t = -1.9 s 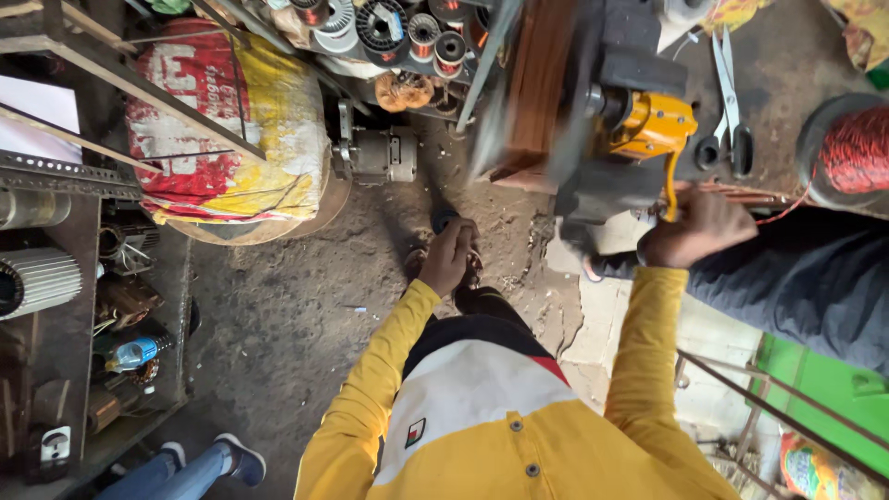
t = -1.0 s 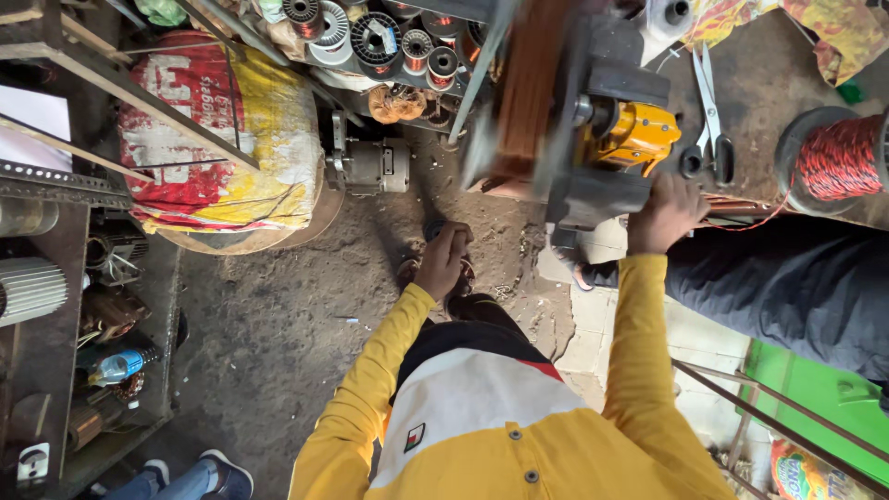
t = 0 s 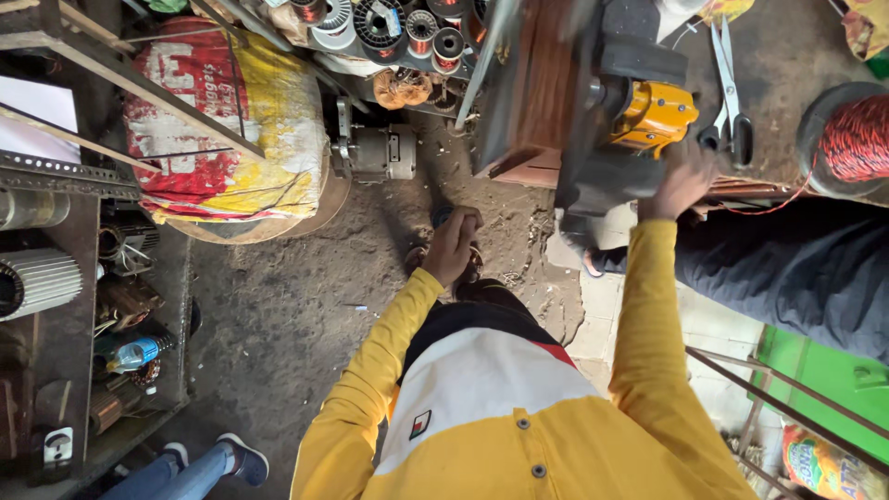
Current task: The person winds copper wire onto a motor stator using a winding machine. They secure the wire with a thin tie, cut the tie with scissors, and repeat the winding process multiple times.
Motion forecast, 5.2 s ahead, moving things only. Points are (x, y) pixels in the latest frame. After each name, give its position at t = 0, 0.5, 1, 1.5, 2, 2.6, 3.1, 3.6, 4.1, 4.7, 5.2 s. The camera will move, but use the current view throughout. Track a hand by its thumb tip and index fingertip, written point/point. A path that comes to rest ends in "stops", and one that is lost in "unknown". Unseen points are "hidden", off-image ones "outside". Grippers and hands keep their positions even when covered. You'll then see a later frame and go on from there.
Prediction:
yellow crank handle of the winding machine: (667, 150) (724, 154) (708, 95) (676, 162) (667, 165) (667, 158) (667, 158) hidden hidden hidden hidden
copper wire coil on winding former: (539, 76) (541, 86) (542, 88) (538, 85) (569, 68) (565, 62) (565, 62) (488, 60) (476, 49) outside outside
left hand: (473, 220)/(477, 220) (475, 220)/(479, 218) (474, 219)/(479, 219) (476, 217)/(481, 215) (479, 215)/(481, 216) (448, 233)/(453, 231) (463, 241)/(469, 237) (411, 123)/(433, 104) (460, 144)/(454, 139) (467, 124)/(462, 122) (459, 107)/(463, 107)
right hand: (672, 141)/(679, 136) (787, 128)/(776, 154) (734, 70)/(730, 87) (670, 146)/(671, 144) (652, 170)/(654, 173) (612, 232)/(614, 219) (491, 198)/(486, 171) (463, 225)/(455, 209) (455, 234)/(443, 219) (668, 96)/(666, 79) (644, 103)/(633, 87)

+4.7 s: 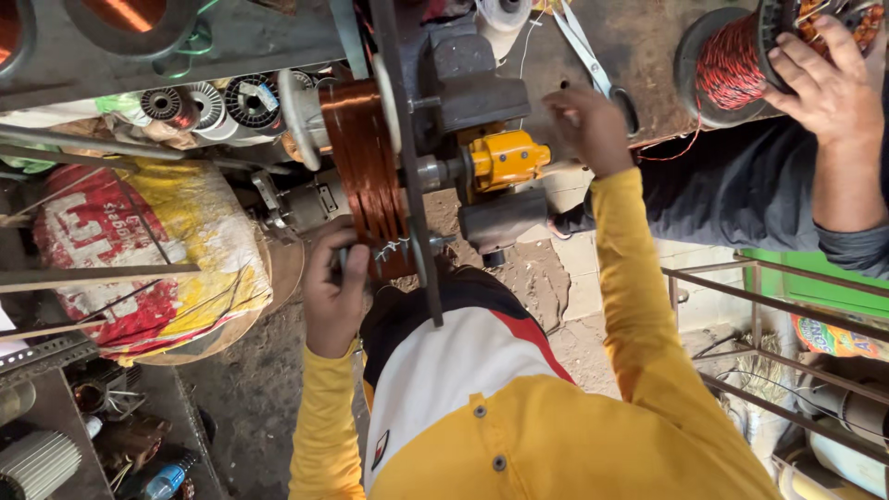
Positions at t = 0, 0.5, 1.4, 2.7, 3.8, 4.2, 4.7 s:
copper wire coil on winding former: (369, 174) (332, 197) (323, 259) (307, 239) (300, 216) stops
thin white tie string: (526, 49) (526, 49) (395, 259) (357, 274) (369, 236) (337, 238) (339, 248)
left hand: (365, 250)/(362, 242) (347, 247)/(354, 237) (365, 263)/(353, 249) (352, 265)/(340, 255) (346, 245)/(356, 227) (313, 248)/(313, 239) (319, 266)/(311, 251)
right hand: (557, 119)/(549, 104) (541, 123)/(524, 112) (416, 256)/(386, 246) (360, 278)/(353, 267) (355, 254)/(355, 244) (354, 262)/(348, 249) (354, 263)/(345, 248)

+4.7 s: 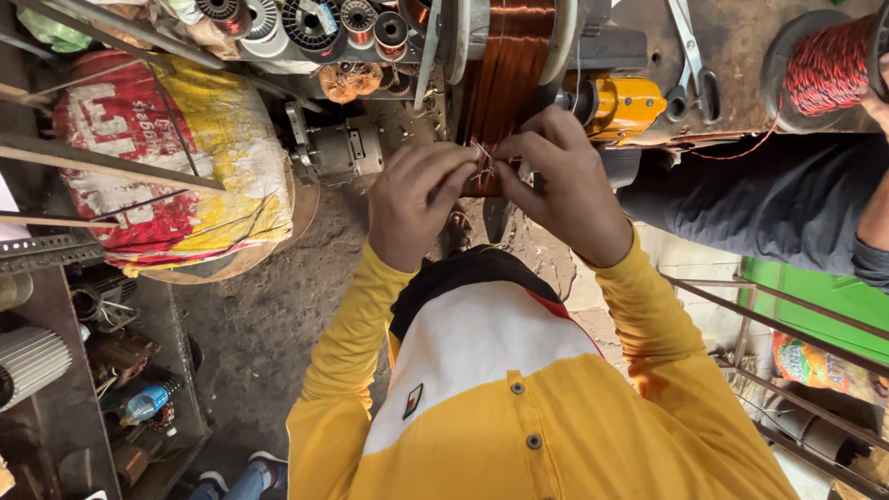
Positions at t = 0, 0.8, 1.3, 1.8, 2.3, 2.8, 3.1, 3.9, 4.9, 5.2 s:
left hand: (468, 165)/(466, 147) (455, 171)/(442, 159) (452, 158)/(448, 144) (469, 166)/(468, 151) (473, 166)/(472, 155) (475, 162)/(470, 152) (476, 158)/(471, 133) (477, 151)/(471, 130) (487, 163)/(475, 146) (485, 164)/(476, 143)
right hand: (501, 169)/(502, 149) (483, 182)/(487, 153) (507, 162)/(509, 149) (503, 165)/(498, 146) (510, 156)/(506, 139) (505, 169)/(489, 142) (502, 158)/(500, 145) (499, 138)/(505, 119) (506, 156)/(503, 140) (506, 158)/(502, 140)

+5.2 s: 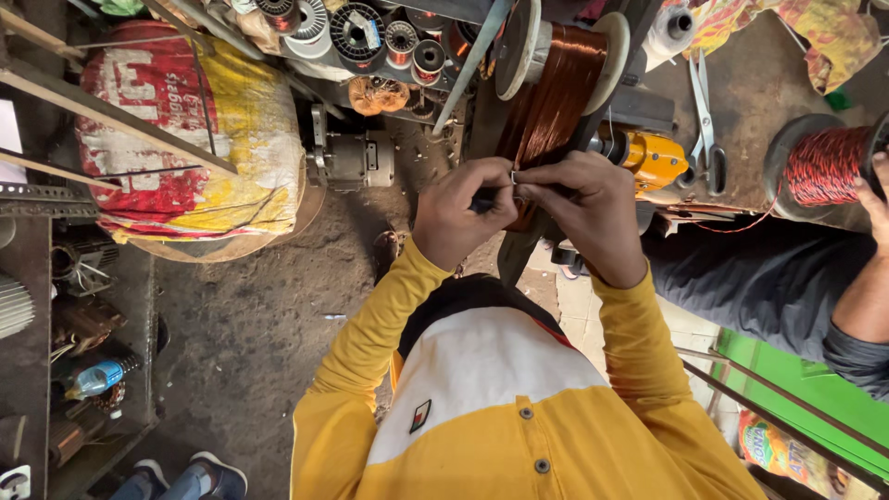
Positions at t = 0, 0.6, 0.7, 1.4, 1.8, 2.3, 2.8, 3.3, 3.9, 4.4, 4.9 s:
black-handled scissors: (706, 132) (706, 132) (706, 132) (706, 132) (706, 132) (706, 127) (726, 175) (730, 263) (501, 254) (479, 223) (710, 301)
thin white tie string: (514, 176) (499, 176) (498, 177) (514, 176) (535, 186) (543, 183) (535, 186) (531, 185) (527, 184) (524, 177) hidden
left hand: (508, 192)/(504, 172) (494, 184)/(482, 170) (493, 185)/(482, 171) (497, 192)/(494, 155) (494, 188)/(494, 172) (485, 200)/(483, 189) (487, 202)/(482, 190) (480, 208)/(475, 198) (474, 207)/(470, 197) (470, 207)/(468, 195) (762, 200)/(795, 164)
right hand: (528, 190)/(528, 174) (539, 197)/(521, 175) (533, 193)/(512, 174) (540, 193)/(542, 180) (571, 188)/(577, 171) (688, 182)/(714, 165) (700, 227)/(697, 226) (667, 323)/(644, 287) (522, 315)/(500, 287) (491, 292)/(483, 265) (683, 320)/(682, 270)

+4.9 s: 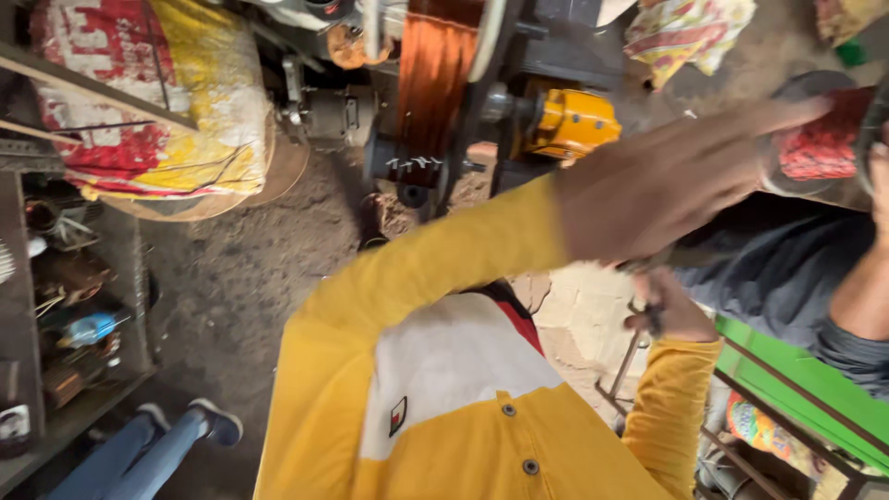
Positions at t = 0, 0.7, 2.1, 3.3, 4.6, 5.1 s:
yellow crank handle of the winding machine: hidden hidden hidden (586, 164) (631, 72) (584, 173)
copper wire coil on winding former: (432, 94) (429, 64) (398, 100) (435, 63) (488, 65) (449, 42)
black-handled scissors: (650, 299) (705, 61) (662, 85) stops
left hand: (685, 200)/(721, 160) (448, 205)/(443, 188) (348, 218)/(364, 216) (370, 213)/(381, 218) (371, 220)/(379, 219) (368, 225)/(378, 225)
right hand: (616, 319)/(621, 265) (684, 114)/(708, 98) (500, 226)/(493, 194) (600, 177)/(602, 195) (639, 67)/(637, 60) (591, 179)/(591, 188)

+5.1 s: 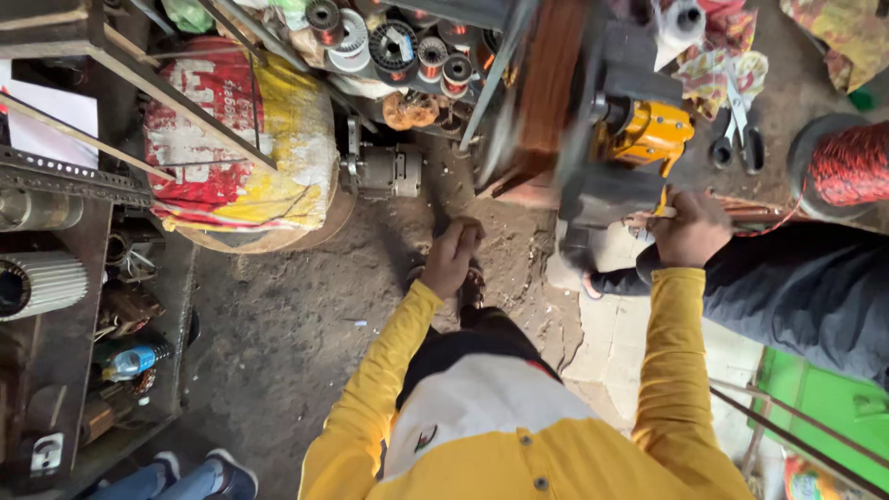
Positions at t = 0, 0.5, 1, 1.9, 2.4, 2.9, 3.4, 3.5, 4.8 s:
yellow crank handle of the winding machine: (664, 192) (733, 141) (693, 132) (700, 97) (686, 194) (703, 102) (685, 191) (715, 170) (721, 107)
copper wire coil on winding former: (547, 81) (554, 83) (548, 81) (543, 86) (556, 90) (559, 84) (550, 84) (556, 88) (553, 100)
right hand: (671, 197)/(672, 204) (794, 111)/(779, 126) (675, 139)/(685, 136) (714, 95)/(716, 84) (722, 189)/(712, 209) (725, 95)/(721, 85) (713, 190)/(711, 207) (760, 162)/(756, 169) (753, 85)/(743, 80)

